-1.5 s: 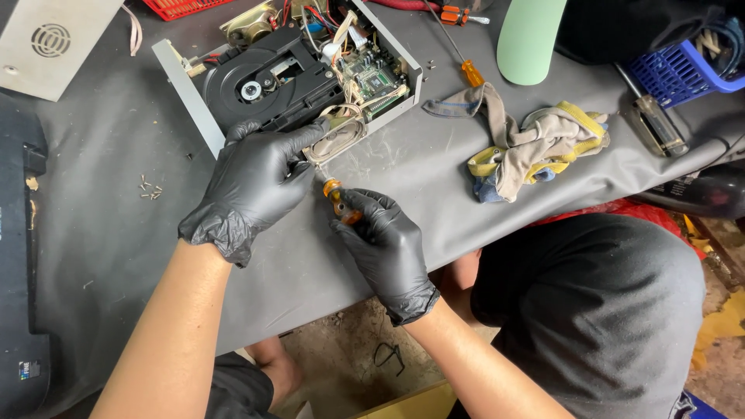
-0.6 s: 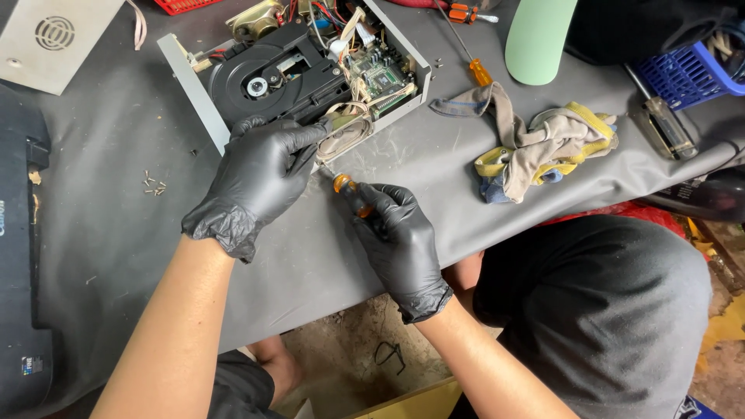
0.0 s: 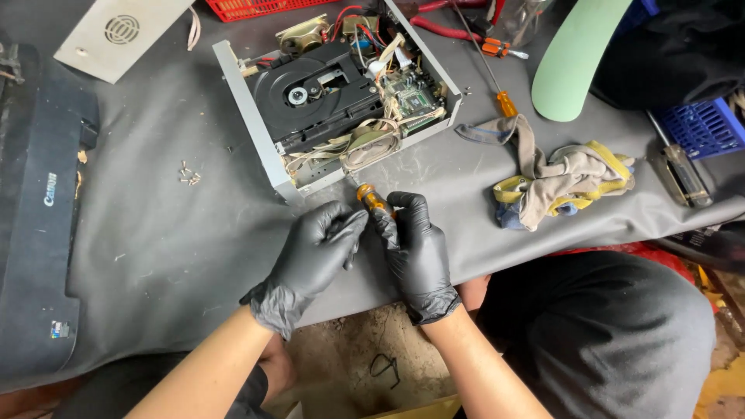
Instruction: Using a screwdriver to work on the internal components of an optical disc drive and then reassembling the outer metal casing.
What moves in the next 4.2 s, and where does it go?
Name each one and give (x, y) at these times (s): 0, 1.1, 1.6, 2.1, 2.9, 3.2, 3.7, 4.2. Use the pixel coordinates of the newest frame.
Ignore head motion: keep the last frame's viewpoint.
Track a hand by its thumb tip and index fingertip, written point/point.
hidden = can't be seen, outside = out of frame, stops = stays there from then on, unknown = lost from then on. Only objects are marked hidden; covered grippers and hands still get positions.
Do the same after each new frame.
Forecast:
left hand: (362, 220)/(363, 228) (372, 194)/(367, 207) (374, 187)/(364, 208) (374, 187)/(366, 210) (369, 189)/(361, 210) (365, 186)/(360, 205) (366, 189)/(360, 207) (365, 183)/(354, 207)
right hand: (378, 216)/(389, 201) (373, 218)/(380, 203) (369, 219)/(383, 194) (361, 223)/(375, 200) (368, 223)/(380, 193) (358, 227)/(374, 190) (366, 222)/(376, 189) (364, 220)/(377, 189)

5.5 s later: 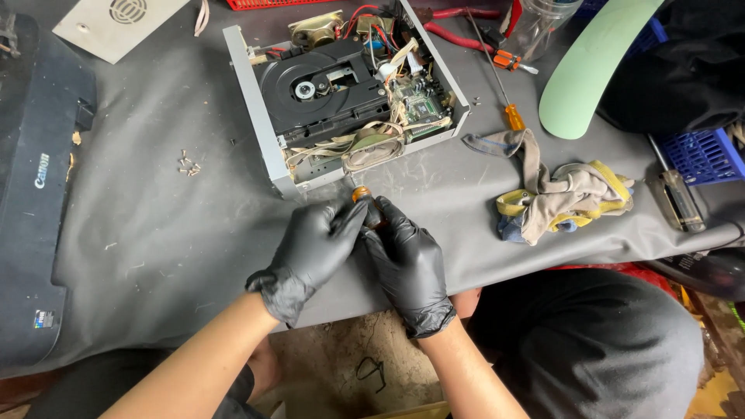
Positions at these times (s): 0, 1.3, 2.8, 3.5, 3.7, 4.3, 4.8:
short orange and black screwdriver: (367, 204) (376, 205) (388, 204) stops
left hand: (364, 209)/(355, 226) (333, 184)/(329, 183) (348, 172)/(371, 137) (344, 178)/(373, 134) (340, 177)/(364, 138) (341, 181)/(362, 147) (342, 180)/(356, 153)
right hand: (370, 231)/(380, 197) (381, 226)/(392, 204) (391, 214)/(403, 182) (395, 217)/(407, 192) (390, 231)/(403, 195) (381, 217)/(399, 199) (387, 227)/(397, 203)

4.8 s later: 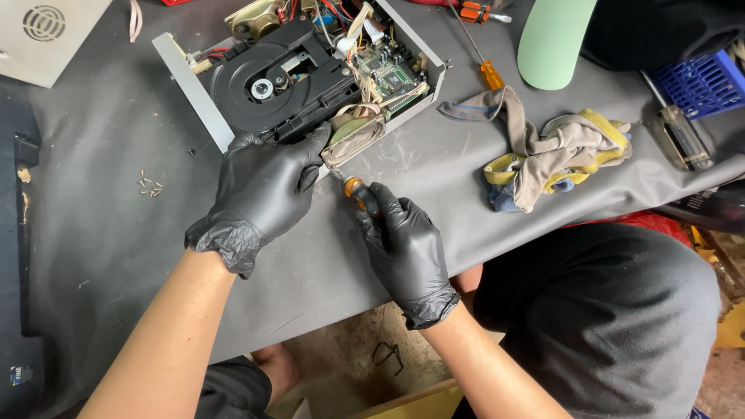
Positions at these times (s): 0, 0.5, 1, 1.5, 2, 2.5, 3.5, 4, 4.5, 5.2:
short orange and black screwdriver: (360, 194) (365, 193) (363, 192) (420, 159) (418, 159) (417, 161) (407, 166) stops
left hand: (310, 175)/(321, 142) (311, 170)/(324, 142) (309, 173)/(323, 140) (318, 177)/(336, 130) (317, 163)/(338, 126) (318, 164)/(337, 132) (314, 177)/(332, 146) (315, 175)/(339, 137) stops
right hand: (367, 218)/(374, 190) (369, 204)/(375, 180) (368, 211)/(376, 185) (427, 171)/(432, 149) (423, 170)/(430, 144) (421, 176)/(430, 147) (409, 182)/(419, 157) (404, 171)/(411, 155) (411, 163)/(417, 143) (415, 177)/(418, 148)

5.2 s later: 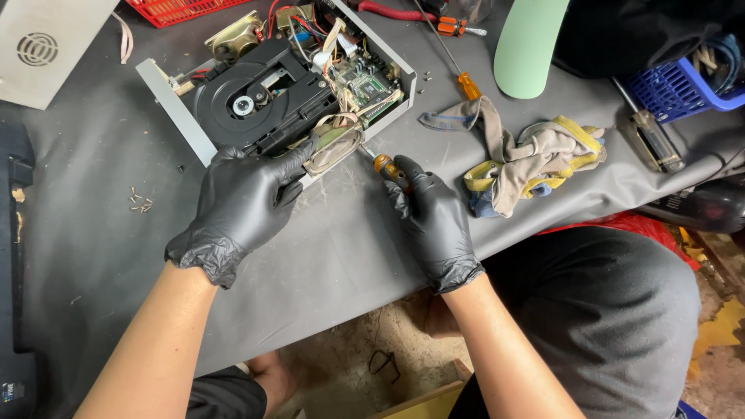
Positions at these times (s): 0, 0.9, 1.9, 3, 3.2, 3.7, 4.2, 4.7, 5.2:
short orange and black screwdriver: (390, 171) (384, 177) (351, 195) (348, 201) (349, 200) (349, 199) (343, 203) (337, 206) (341, 200)
right hand: (395, 184)/(398, 157) (396, 183)/(403, 175) (355, 209)/(361, 183) (347, 216)/(357, 196) (347, 215)/(358, 193) (349, 216)/(361, 196) (338, 224)/(346, 197) (336, 229)/(348, 206) (341, 219)/(351, 194)

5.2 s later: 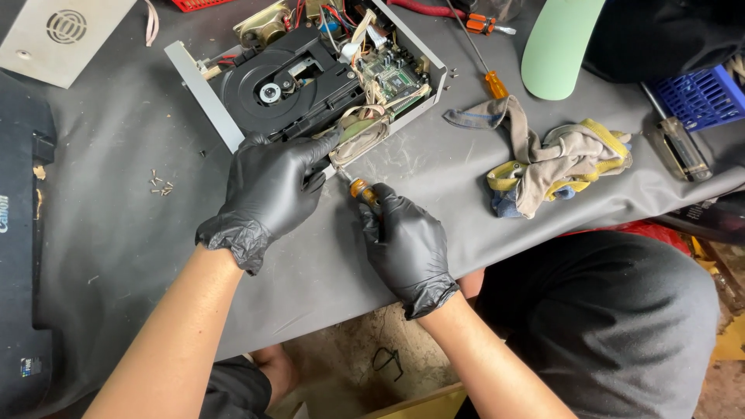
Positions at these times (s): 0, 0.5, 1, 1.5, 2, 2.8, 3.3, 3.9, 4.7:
short orange and black screwdriver: (364, 194) (364, 195) (418, 164) (421, 164) (418, 166) (416, 167) (401, 180) (530, 27) (496, 22)
open optical disc drive chassis: (314, 81) (314, 81) (316, 79) (317, 80) (316, 78) (314, 81) (309, 82) (287, 83) (303, 80)
left hand: (318, 176)/(337, 147) (317, 179)/(336, 136) (315, 181)/(333, 137) (315, 181)/(335, 139) (316, 182)/(334, 139) (319, 178)/(336, 143) (328, 178)/(342, 131) (256, 178)/(203, 105) (285, 197)/(211, 132)
right hand: (363, 213)/(374, 189) (363, 212)/(372, 196) (415, 178)/(425, 155) (418, 176)/(427, 155) (418, 180)/(426, 158) (415, 184)/(420, 156) (408, 196)/(413, 165) (519, 48)/(540, 20) (488, 51)/(480, 37)

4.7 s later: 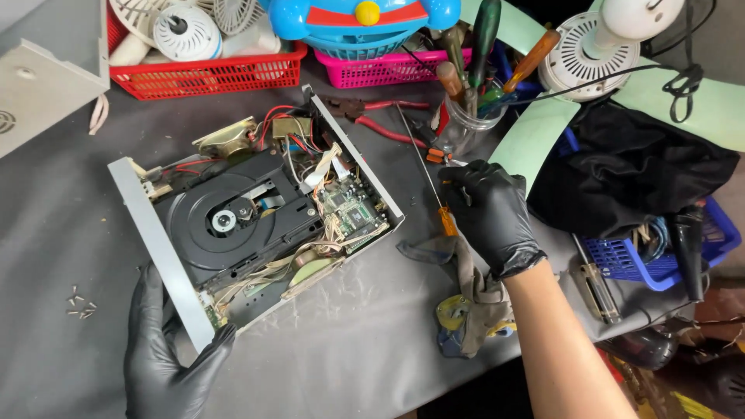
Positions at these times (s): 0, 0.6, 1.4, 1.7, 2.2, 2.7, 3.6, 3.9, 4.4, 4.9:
short orange and black screwdriver: (454, 170) (453, 178) (452, 191) stops
open optical disc drive chassis: (263, 214) (246, 217) (253, 218) (254, 212) (257, 189) (271, 226) (277, 225) stops
grey vented metal cover: (44, 64) (44, 64) (44, 64) (44, 64) (44, 64) (44, 64) (44, 64) outside (24, 53) outside
left hand: (231, 334)/(153, 265) (191, 336)/(136, 256) (182, 326)/(139, 241) (177, 321)/(125, 241) (170, 294)/(118, 211) (186, 335)/(140, 252) (79, 142)/outside (69, 108)/(32, 66) (100, 137)/(58, 110) (77, 222)/outside
right hand: (446, 190)/(439, 177) (419, 191)/(406, 174) (362, 237)/(358, 194) (364, 241)/(362, 196) (367, 222)/(355, 177) (379, 257)/(370, 220) (413, 209)/(394, 213) (399, 210)/(385, 209) (408, 213)/(388, 212) (413, 215)/(395, 206)

